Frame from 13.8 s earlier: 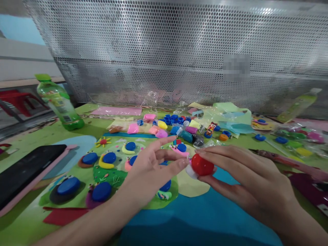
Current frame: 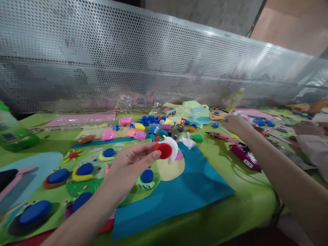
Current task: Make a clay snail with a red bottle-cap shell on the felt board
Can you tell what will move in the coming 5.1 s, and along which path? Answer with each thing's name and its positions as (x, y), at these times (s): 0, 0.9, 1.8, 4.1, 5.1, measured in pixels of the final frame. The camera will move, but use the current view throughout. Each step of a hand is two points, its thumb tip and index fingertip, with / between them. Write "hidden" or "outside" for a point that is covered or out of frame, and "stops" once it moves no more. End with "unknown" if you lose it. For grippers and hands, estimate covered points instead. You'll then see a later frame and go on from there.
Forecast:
white clay snail with red bottle-cap shell: (167, 150) (179, 167) (169, 155) (162, 158) (161, 156)
left hand: (161, 150)/(160, 144) (171, 174)/(176, 160) (141, 143)/(141, 136) (146, 167)/(154, 142) (145, 168)/(151, 144)
right hand: (216, 117)/(217, 119) (186, 161)/(171, 155) (171, 157)/(167, 152) (167, 166)/(160, 163) (175, 167)/(157, 155)

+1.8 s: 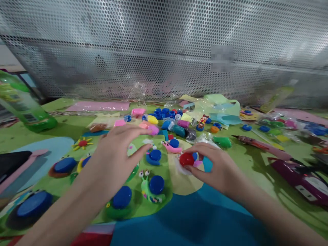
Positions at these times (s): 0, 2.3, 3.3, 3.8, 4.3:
white clay snail with red bottle-cap shell: (187, 161) (176, 163) stops
left hand: (152, 143)/(153, 133) (155, 172)/(169, 144) (154, 172)/(164, 143) unknown
right hand: (189, 166)/(185, 157) (183, 176)/(173, 170) (193, 179)/(170, 159) (200, 182)/(176, 164) (204, 183)/(181, 165)

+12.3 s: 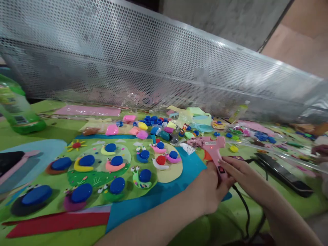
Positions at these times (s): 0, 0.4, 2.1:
pink hot glue gun: (213, 150) (253, 140) hidden
right hand: (217, 161)/(214, 167) (225, 144)/(219, 148) (192, 144)/(192, 137)

